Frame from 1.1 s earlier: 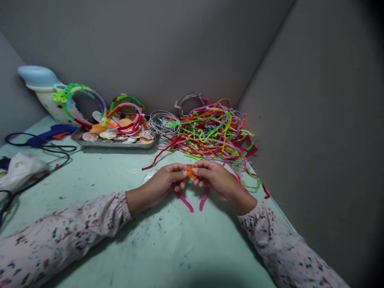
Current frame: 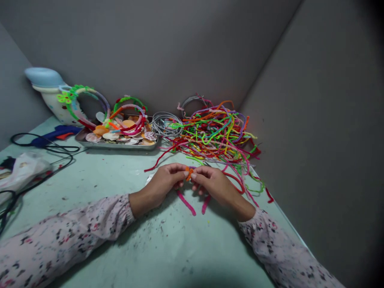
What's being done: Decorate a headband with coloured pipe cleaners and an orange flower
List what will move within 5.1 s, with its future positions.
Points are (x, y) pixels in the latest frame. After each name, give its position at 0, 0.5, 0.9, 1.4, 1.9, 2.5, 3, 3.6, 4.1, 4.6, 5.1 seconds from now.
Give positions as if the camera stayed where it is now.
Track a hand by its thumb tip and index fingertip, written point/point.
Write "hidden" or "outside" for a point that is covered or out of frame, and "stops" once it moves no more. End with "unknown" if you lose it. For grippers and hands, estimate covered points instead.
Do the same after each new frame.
orange pipe cleaner flower: (190, 174) (189, 176) (183, 165) (185, 167) (185, 174) (183, 166) (183, 167) (183, 165) (185, 170) (187, 166) (186, 167)
left hand: (191, 174)/(191, 173) (191, 175)/(190, 176) (185, 164)/(184, 166) (186, 166)/(186, 168) (186, 175)/(186, 177) (184, 162)/(184, 166) (184, 164)/(183, 169) (188, 169)/(186, 170) (188, 173)/(186, 175) (187, 161)/(188, 165) (186, 166)/(186, 164)
right hand: (191, 175)/(190, 178) (190, 173)/(193, 181) (187, 166)/(186, 167) (189, 166)/(187, 167) (191, 174)/(189, 176) (186, 166)/(185, 165) (187, 167)/(184, 168) (188, 164)/(188, 168) (188, 167)/(188, 171) (190, 160)/(190, 165) (189, 162)/(188, 165)

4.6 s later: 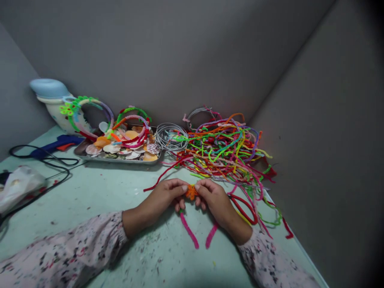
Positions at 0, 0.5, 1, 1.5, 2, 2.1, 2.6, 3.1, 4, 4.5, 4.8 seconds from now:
orange pipe cleaner flower: (191, 192) (191, 194) (191, 194) (190, 192) (190, 195) (190, 195) (191, 193) (193, 195) (198, 201) (193, 196) (191, 196)
left hand: (192, 188)/(192, 191) (191, 193)/(191, 190) (190, 192)/(191, 191) (191, 193)/(190, 189) (190, 196)/(192, 195) (190, 196)/(192, 196) (192, 194)/(191, 191) (189, 195)/(194, 195) (188, 204)/(198, 206) (190, 198)/(189, 194) (189, 198)/(192, 198)
right hand: (196, 185)/(195, 190) (194, 188)/(192, 190) (194, 188)/(193, 192) (193, 191)/(192, 192) (193, 191)/(193, 192) (193, 191)/(192, 192) (196, 187)/(194, 190) (197, 191)/(192, 191) (196, 196)/(194, 199) (195, 193)/(194, 196) (193, 193)/(192, 196)

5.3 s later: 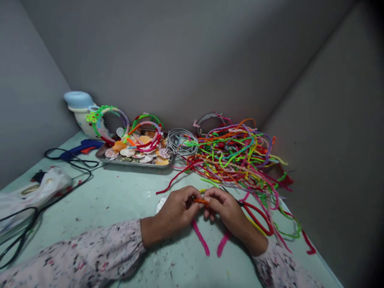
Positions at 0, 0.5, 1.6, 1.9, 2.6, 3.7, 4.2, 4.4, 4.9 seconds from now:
orange pipe cleaner flower: (202, 202) (203, 208) (200, 194) (201, 194) (198, 191) (200, 195) (201, 198) (201, 200) (203, 195)
left hand: (200, 204)/(202, 204) (199, 210)/(202, 210) (202, 198)/(203, 198) (204, 198)/(203, 199) (202, 194)/(203, 194) (201, 196)/(202, 197) (203, 199)/(202, 200) (203, 201)/(202, 203) (200, 197)/(204, 194)

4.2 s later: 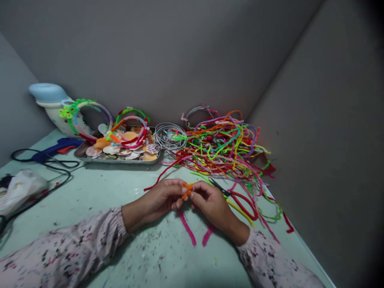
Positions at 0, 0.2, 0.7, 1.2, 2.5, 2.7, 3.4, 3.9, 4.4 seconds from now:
orange pipe cleaner flower: (187, 190) (187, 192) (189, 188) (187, 187) (190, 183) (188, 187) (190, 186) (189, 187) (192, 192)
left hand: (188, 191)/(188, 192) (188, 193)/(187, 195) (186, 190)/(189, 186) (191, 192)/(189, 187) (187, 183)/(189, 184) (187, 186)/(186, 187) (191, 188)/(191, 187) (189, 190)/(192, 189) (193, 191)/(196, 189)
right hand: (190, 193)/(188, 194) (190, 196)/(186, 196) (194, 190)/(193, 193) (192, 189)/(191, 193) (195, 187)/(190, 185) (193, 189)/(188, 187) (192, 187)/(191, 189) (191, 188)/(191, 193) (194, 188)/(186, 185)

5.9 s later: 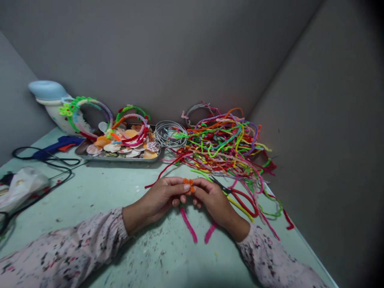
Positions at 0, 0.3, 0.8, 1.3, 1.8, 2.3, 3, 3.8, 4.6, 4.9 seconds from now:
orange pipe cleaner flower: (189, 186) (189, 188) (188, 191) (188, 193) (191, 203) (190, 203) (190, 189) (190, 189) (190, 185) (190, 186)
left hand: (192, 187)/(193, 189) (192, 188)/(189, 192) (192, 192)/(190, 197) (192, 194)/(191, 198) (193, 199)/(190, 204) (192, 199)/(190, 202) (193, 188)/(192, 193) (192, 184)/(193, 191) (188, 184)/(186, 181) (188, 186)/(187, 189)
right hand: (192, 187)/(188, 186) (195, 185)/(191, 181) (192, 189)/(190, 187) (191, 190)/(189, 188) (191, 190)/(189, 191) (190, 192)/(189, 196) (194, 183)/(192, 187) (194, 184)/(194, 191) stops

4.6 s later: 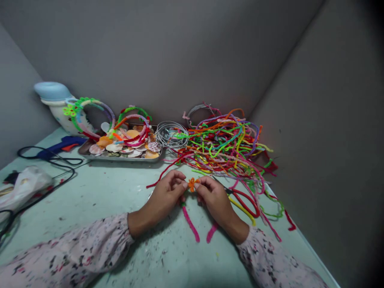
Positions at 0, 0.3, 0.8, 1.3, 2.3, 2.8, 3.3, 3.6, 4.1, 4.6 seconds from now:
orange pipe cleaner flower: (192, 185) (192, 186) (193, 186) (192, 186) (193, 189) (190, 196) (190, 197) (189, 198) (189, 196) (189, 199)
left hand: (190, 183)/(188, 181) (189, 186)/(188, 189) (189, 187)/(188, 190) (188, 186)/(187, 190) (188, 189)/(189, 192) (188, 186)/(191, 189) (190, 188)/(192, 192) (190, 189)/(191, 194) (191, 186)/(191, 189) (192, 190)/(191, 195)
right hand: (195, 184)/(197, 188) (195, 184)/(196, 188) (193, 187)/(193, 182) (191, 189)/(189, 185) (193, 190)/(191, 193) (191, 194)/(189, 196) (192, 195)/(188, 198) (193, 197)/(190, 200) (192, 195)/(189, 199) (193, 199)/(190, 202)

